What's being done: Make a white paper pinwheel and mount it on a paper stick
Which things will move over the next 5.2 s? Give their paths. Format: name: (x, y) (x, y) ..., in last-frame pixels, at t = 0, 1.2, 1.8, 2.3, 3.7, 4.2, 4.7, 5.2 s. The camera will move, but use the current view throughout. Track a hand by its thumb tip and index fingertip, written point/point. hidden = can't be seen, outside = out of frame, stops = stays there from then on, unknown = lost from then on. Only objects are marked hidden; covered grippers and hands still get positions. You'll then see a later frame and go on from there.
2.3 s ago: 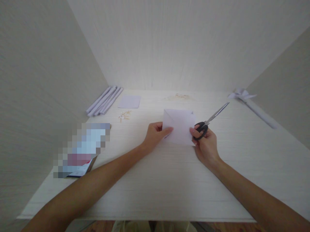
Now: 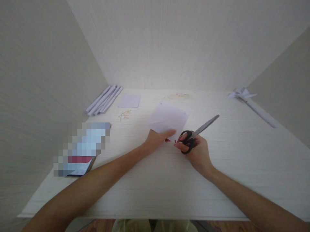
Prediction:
white paper square with diagonal cuts: (169, 120) (170, 122) (171, 122) (171, 122) (170, 122) (156, 117) (150, 115) (151, 115)
black-handled scissors: (196, 133) (196, 133) (195, 132) (194, 131) (193, 129) (191, 128) (176, 143) (176, 142)
left hand: (176, 130)/(171, 131) (177, 134)/(171, 136) (177, 135)/(172, 136) (178, 135)/(173, 136) (176, 134)/(174, 135) (166, 121)/(166, 127) (161, 117)/(161, 118) (161, 118)/(162, 119)
right hand: (174, 144)/(181, 141) (175, 141)/(183, 141) (176, 140)/(183, 140) (175, 140)/(183, 141) (177, 139)/(183, 139) (182, 135)/(182, 140) (172, 151)/(182, 161) (172, 150)/(182, 160)

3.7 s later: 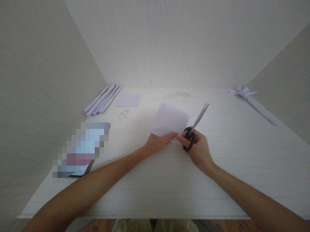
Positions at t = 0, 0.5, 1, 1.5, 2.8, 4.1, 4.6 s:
white paper square with diagonal cuts: (170, 121) (156, 115) (150, 114) stops
black-handled scissors: (193, 128) (191, 127) (176, 142) stops
left hand: (176, 132)/(174, 134) (166, 120)/(166, 125) (161, 116)/(161, 117) stops
right hand: (177, 137)/(183, 137) (182, 133)/(183, 139) (172, 150)/(183, 160) (172, 149)/(183, 158) (172, 148)/(183, 159) (174, 146)/(185, 158) (174, 146)/(186, 157)

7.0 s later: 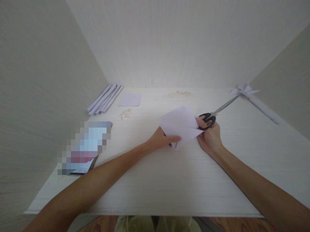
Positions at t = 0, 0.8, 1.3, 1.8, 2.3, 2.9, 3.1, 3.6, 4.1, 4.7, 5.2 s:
white paper square with diagonal cuts: (180, 126) (171, 113) (174, 116) (174, 115) (173, 115) (171, 116) (169, 115) (150, 110) stops
black-handled scissors: (214, 114) (197, 125) (198, 125) (199, 125) (199, 125) (197, 124) (197, 124) (182, 138) stops
left hand: (182, 139)/(179, 132) (177, 123)/(174, 125) (178, 125)/(175, 129) (179, 125)/(175, 129) (180, 126)/(176, 129) (179, 128)/(177, 129) (177, 126)/(174, 130) (163, 115)/(164, 116) stops
right hand: (196, 118)/(201, 121) (177, 136)/(184, 133) (176, 137)/(184, 133) (179, 133)/(186, 132) (178, 133)/(186, 132) (178, 133)/(186, 132) (179, 132)/(185, 130) (179, 142)/(190, 159) (177, 146)/(189, 158) stops

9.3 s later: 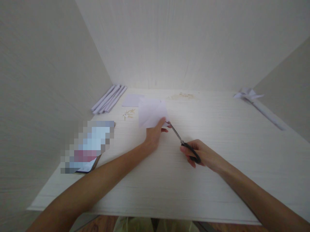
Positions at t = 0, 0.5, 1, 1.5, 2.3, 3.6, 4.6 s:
white paper square with diagonal cuts: (153, 113) (154, 113) (152, 114) (154, 114) (153, 114) (169, 123) (162, 115)
black-handled scissors: (182, 141) (185, 131) (188, 119) (173, 95) (166, 96) (169, 95) (169, 95)
left hand: (165, 117)/(166, 119) (165, 118)/(166, 121) (164, 119)/(166, 123) (164, 120)/(166, 123) (165, 120)/(166, 123) (177, 131)/(177, 140) (172, 124)/(172, 132)
right hand: (178, 149)/(190, 160) (181, 140)/(183, 149) (186, 127)/(189, 128) (177, 98)/(179, 99) (172, 97)/(172, 96) (180, 127)/(178, 135) (176, 134)/(177, 133)

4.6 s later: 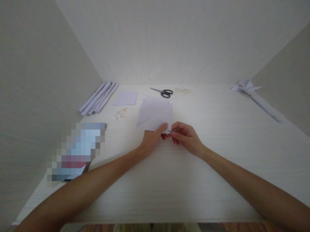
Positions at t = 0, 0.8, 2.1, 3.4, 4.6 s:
white paper square with diagonal cuts: (156, 114) (157, 115) (159, 116) (164, 113) (163, 115)
left hand: (167, 123)/(167, 131) (168, 124)/(168, 133) (170, 125)/(168, 133) (164, 118)/(162, 119) (169, 124)/(167, 127)
right hand: (171, 133)/(173, 132) (172, 131)/(173, 133) (170, 132)/(173, 136) (168, 131)/(171, 133) (171, 127)/(172, 139)

